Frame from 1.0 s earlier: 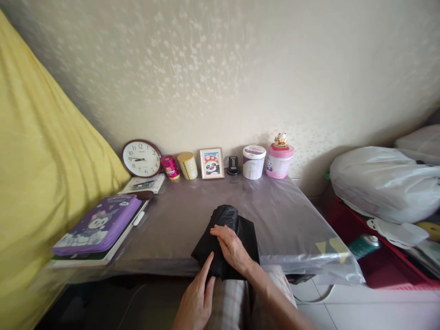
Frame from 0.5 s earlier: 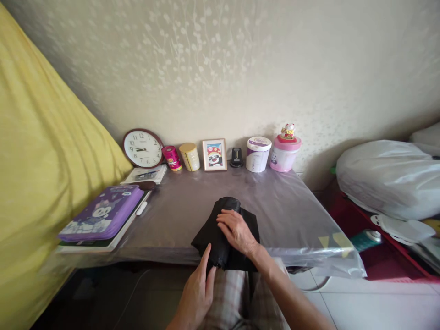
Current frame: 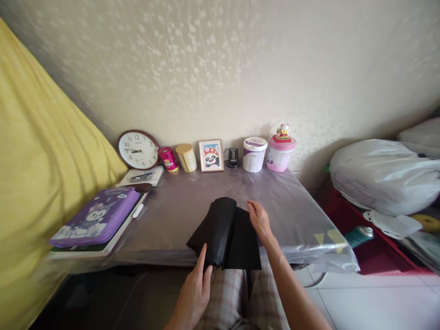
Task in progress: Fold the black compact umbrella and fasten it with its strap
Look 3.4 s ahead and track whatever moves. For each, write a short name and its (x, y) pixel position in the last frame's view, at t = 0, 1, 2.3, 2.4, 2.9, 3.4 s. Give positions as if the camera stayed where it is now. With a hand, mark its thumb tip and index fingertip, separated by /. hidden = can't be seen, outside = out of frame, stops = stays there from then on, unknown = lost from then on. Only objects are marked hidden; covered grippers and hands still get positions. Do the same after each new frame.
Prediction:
right hand: (250, 205)/(246, 202) (252, 219)/(247, 218) (224, 213)/(225, 205) (222, 216)/(223, 208) (212, 240)/(207, 229) (219, 233)/(212, 229)

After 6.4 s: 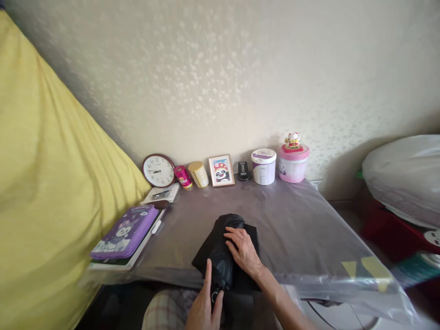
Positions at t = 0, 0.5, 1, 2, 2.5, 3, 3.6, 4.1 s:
left hand: (218, 290)/(209, 262) (217, 292)/(219, 266) (216, 291)/(213, 265) (218, 287)/(210, 266) (203, 299)/(199, 268) (211, 282)/(215, 272) (217, 284)/(210, 266) (219, 286)/(212, 267)
right hand: (229, 242)/(223, 237) (239, 225)/(234, 217) (233, 223)/(227, 219) (249, 232)/(246, 232) (266, 237)/(260, 241) (263, 243)/(259, 245) (262, 240)/(257, 242) (246, 238)/(247, 230)

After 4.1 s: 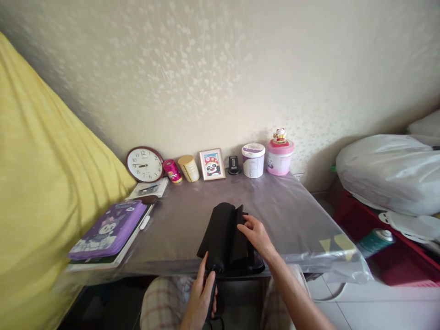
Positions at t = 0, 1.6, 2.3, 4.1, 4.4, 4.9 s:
left hand: (215, 270)/(206, 254) (216, 273)/(209, 255) (216, 270)/(212, 251) (223, 275)/(222, 248) (223, 277)/(220, 251) (221, 283)/(223, 251)
right hand: (239, 225)/(239, 217) (220, 238)/(214, 231) (224, 212)/(221, 207) (223, 219)/(237, 211) stops

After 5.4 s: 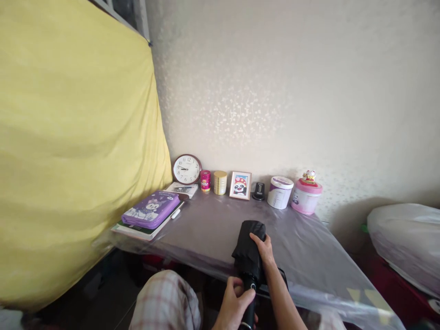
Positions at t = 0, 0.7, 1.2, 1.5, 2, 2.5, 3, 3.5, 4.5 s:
black compact umbrella: (250, 256) (244, 252) (248, 215) (249, 207) (250, 205) (259, 205) (252, 209) (256, 207) (248, 214)
left hand: (255, 288)/(246, 284) (259, 297)/(254, 296) (253, 252)/(245, 240) (253, 234)/(249, 231) (258, 228)/(255, 231) (263, 222)/(261, 226) (254, 232)/(248, 227) (261, 227)/(260, 229) (256, 218)/(250, 214)
right hand: (251, 233)/(260, 231) (251, 224)/(258, 218) (253, 197)/(257, 197) (257, 191)/(257, 191) (258, 191)/(254, 191) (266, 190)/(256, 194) (257, 193)/(256, 194) (260, 191)/(255, 194) (248, 197)/(250, 197)

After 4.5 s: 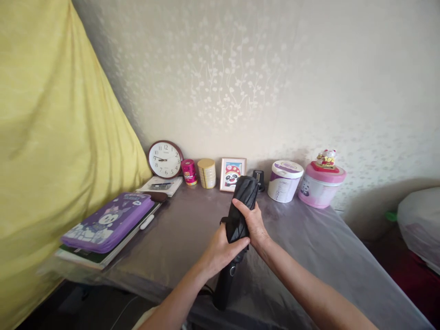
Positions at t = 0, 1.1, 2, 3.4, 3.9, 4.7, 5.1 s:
black compact umbrella: (237, 229) (235, 239) (227, 242) (201, 239) (199, 234) (206, 243) (208, 242)
left hand: (248, 237)/(241, 227) (246, 249)/(245, 242) (228, 248)/(234, 258) (207, 233)/(214, 241) (204, 229)/(209, 239) (216, 247)/(215, 231) (219, 248)/(217, 231)
right hand: (236, 201)/(241, 197) (235, 200)/(234, 202) (223, 241)/(217, 234) (226, 222)/(221, 221) (233, 223)/(231, 226) (218, 232)/(213, 234) (215, 231)/(218, 226)

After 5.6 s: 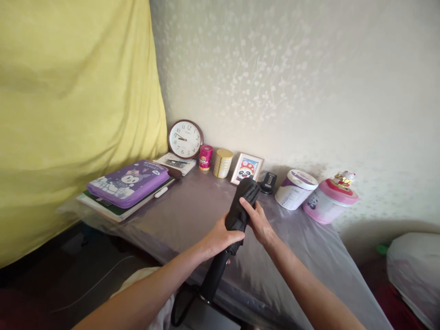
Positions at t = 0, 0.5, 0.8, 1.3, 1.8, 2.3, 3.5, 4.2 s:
black compact umbrella: (234, 226) (246, 223) (247, 217) (247, 217) (247, 217) (248, 215) (240, 206) (245, 214)
left hand: (244, 235)/(240, 220) (242, 244)/(237, 218) (236, 237)/(235, 215) (246, 242)/(244, 233) (232, 235)/(234, 206) (228, 237)/(250, 222) (232, 227)/(230, 204) (228, 233)/(236, 211)
right hand: (245, 199)/(245, 195) (271, 189)/(270, 191) (281, 185)/(272, 186) (272, 188)/(261, 189) (266, 191)/(263, 192) unknown

